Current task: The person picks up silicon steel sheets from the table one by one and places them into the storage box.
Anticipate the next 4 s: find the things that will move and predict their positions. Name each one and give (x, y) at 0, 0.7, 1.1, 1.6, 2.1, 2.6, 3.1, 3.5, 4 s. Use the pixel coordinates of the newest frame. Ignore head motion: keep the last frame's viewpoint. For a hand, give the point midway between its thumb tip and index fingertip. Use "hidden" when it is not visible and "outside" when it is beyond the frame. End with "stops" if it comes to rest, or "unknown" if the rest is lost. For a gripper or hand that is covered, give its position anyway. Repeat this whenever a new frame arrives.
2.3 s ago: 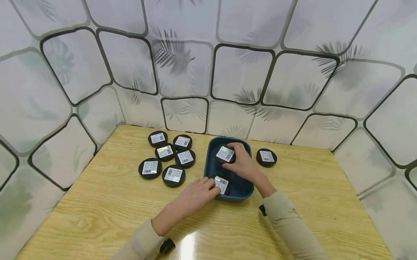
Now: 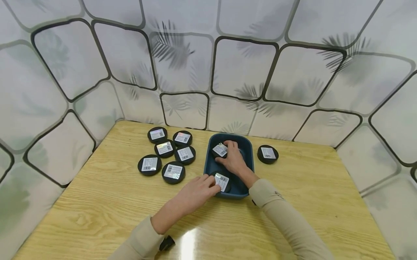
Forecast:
right hand: (220, 150) (221, 150) (221, 150) (219, 150) (219, 149) (218, 144) (227, 142) (248, 146) (259, 150)

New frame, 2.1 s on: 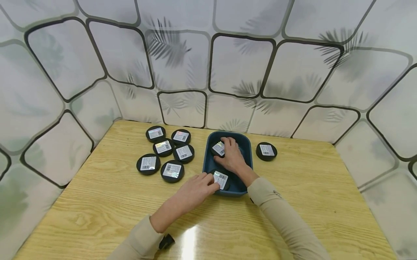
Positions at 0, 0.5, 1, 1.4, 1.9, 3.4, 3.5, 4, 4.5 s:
right hand: (218, 147) (217, 142) (226, 140) (247, 143) (257, 147) (250, 159) (249, 160) (257, 154) (266, 151)

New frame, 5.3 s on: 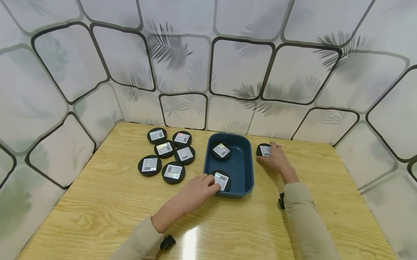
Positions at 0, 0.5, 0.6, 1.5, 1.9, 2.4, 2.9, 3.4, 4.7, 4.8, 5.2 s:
black round disc with white label: (265, 151) (265, 152) (266, 152) (266, 159) (264, 163) (263, 164) (263, 167) stops
right hand: (264, 149) (264, 150) (264, 151) (264, 160) (262, 164) (261, 166) (260, 168) stops

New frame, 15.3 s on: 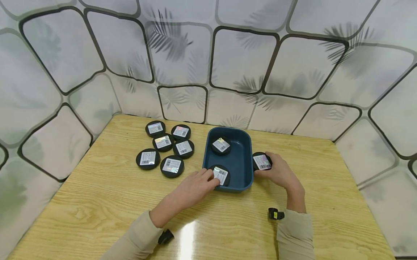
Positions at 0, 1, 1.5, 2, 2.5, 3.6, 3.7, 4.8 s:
black round disc with white label: (262, 162) (265, 161) (265, 160) (265, 159) (260, 158) (239, 162) (238, 162) (230, 167)
right hand: (261, 161) (263, 160) (264, 159) (264, 158) (259, 158) (238, 162) (236, 162) (229, 166)

